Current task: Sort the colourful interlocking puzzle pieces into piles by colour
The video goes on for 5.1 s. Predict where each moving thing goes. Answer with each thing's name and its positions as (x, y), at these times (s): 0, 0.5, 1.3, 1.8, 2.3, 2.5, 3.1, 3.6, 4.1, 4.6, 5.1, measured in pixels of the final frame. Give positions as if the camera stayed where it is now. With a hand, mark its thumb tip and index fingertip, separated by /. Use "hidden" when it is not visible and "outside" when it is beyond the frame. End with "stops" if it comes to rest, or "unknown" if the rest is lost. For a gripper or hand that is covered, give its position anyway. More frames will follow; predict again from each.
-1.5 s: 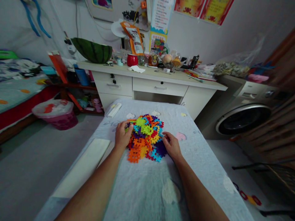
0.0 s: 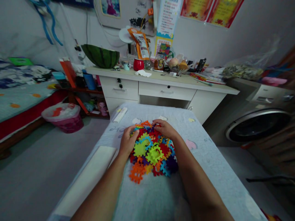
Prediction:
solid purple square piece: (154, 129) (156, 128) (174, 125) (171, 122) (163, 117) stops
red square frame piece: hidden hidden hidden hidden hidden hidden (167, 129) (177, 127) (182, 125) (184, 125) (183, 118)
left hand: (137, 130)/(136, 127) (136, 130)/(136, 128) (132, 128)/(134, 128) (131, 129)/(133, 129) (132, 129)/(134, 129) stops
right hand: (155, 128)/(152, 126) (159, 125)/(158, 124) (178, 129)/(175, 123) (173, 125)/(171, 118) (167, 120)/(164, 116) (168, 123)/(166, 121) (167, 132)/(165, 130) (177, 123)/(177, 123) (186, 124)/(182, 123) (184, 128)/(185, 125) (183, 119)/(184, 119)

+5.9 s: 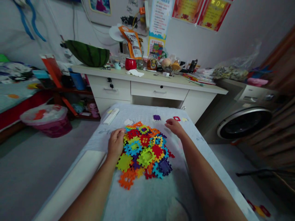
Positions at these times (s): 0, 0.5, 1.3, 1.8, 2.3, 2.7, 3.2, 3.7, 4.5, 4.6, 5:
orange square piece: (155, 132) (153, 132) (183, 129) stops
orange triangle piece: hidden hidden hidden hidden hidden hidden (154, 134) (170, 121) (187, 130) stops
right hand: (165, 125)/(165, 123) (157, 133)/(156, 133) (186, 128)/(187, 127) (182, 131)/(187, 127) (180, 132)/(186, 128) (179, 129)/(183, 125) (156, 137)/(150, 132) (169, 126)/(171, 120) (190, 130)/(190, 130) (189, 130)/(190, 130) (187, 130)/(189, 131)

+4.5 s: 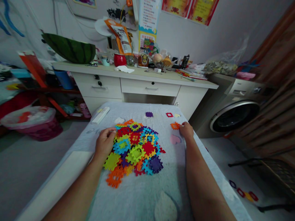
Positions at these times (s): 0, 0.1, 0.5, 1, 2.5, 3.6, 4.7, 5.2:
light blue square piece: hidden hidden (154, 132) (154, 132) (179, 140) stops
right hand: (181, 126)/(182, 125) (181, 125)/(182, 125) (179, 126)/(181, 126) (159, 132)/(158, 131) (171, 128)/(178, 123) (170, 123)/(175, 117) (180, 141)/(177, 133) (163, 136)/(161, 129)

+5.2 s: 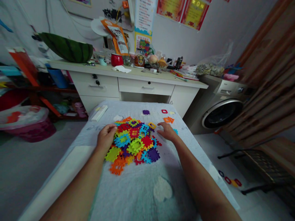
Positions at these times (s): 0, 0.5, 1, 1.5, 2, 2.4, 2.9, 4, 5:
yellow square frame piece: (152, 125) (160, 125) (179, 143) (180, 146) (180, 146) (178, 143) hidden (181, 145) (180, 143)
red triangle piece: (159, 144) (159, 144) (159, 144) (159, 144) (159, 144) (159, 144) (159, 144) (183, 154) (184, 162)
left hand: (117, 128)/(116, 126) (117, 128)/(117, 126) (120, 130)/(119, 127) (122, 130)/(121, 129) (128, 131)/(125, 124) (127, 145)/(123, 133) (125, 145)/(121, 136) stops
right hand: (159, 131)/(158, 125) (162, 125)/(161, 127) (179, 145)/(180, 139) (174, 140)/(178, 135) (173, 136)/(175, 128) (177, 146)/(178, 136) (168, 145)/(168, 136) (189, 151)/(185, 150) (181, 147)/(181, 140)

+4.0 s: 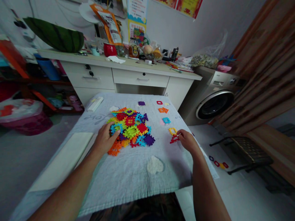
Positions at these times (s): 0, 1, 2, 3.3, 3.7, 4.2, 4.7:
red triangle piece: (175, 139) (175, 145) stops
right hand: (180, 136)/(176, 135) (173, 133)/(173, 127) (165, 120)/(170, 115) (163, 112)/(164, 109) stops

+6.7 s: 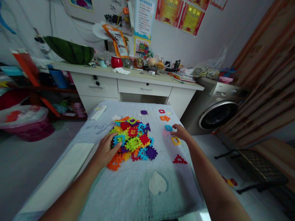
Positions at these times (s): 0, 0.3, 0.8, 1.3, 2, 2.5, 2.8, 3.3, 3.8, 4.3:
solid red square piece: (144, 139) (144, 139) (144, 139) (144, 139) (145, 139) (152, 137) (175, 141) (186, 152) stops
solid yellow piece: hidden hidden hidden hidden hidden (145, 142) (145, 142) (145, 142) (145, 142) (161, 133)
right hand: (172, 134)/(172, 129) (173, 144)/(175, 138) (172, 143)/(175, 137) (183, 160)/(179, 157) (143, 145)/(144, 135) (153, 142)/(154, 133) (174, 146)/(175, 137) (185, 156)/(184, 151) (155, 147)/(153, 141) (156, 138)/(157, 130)

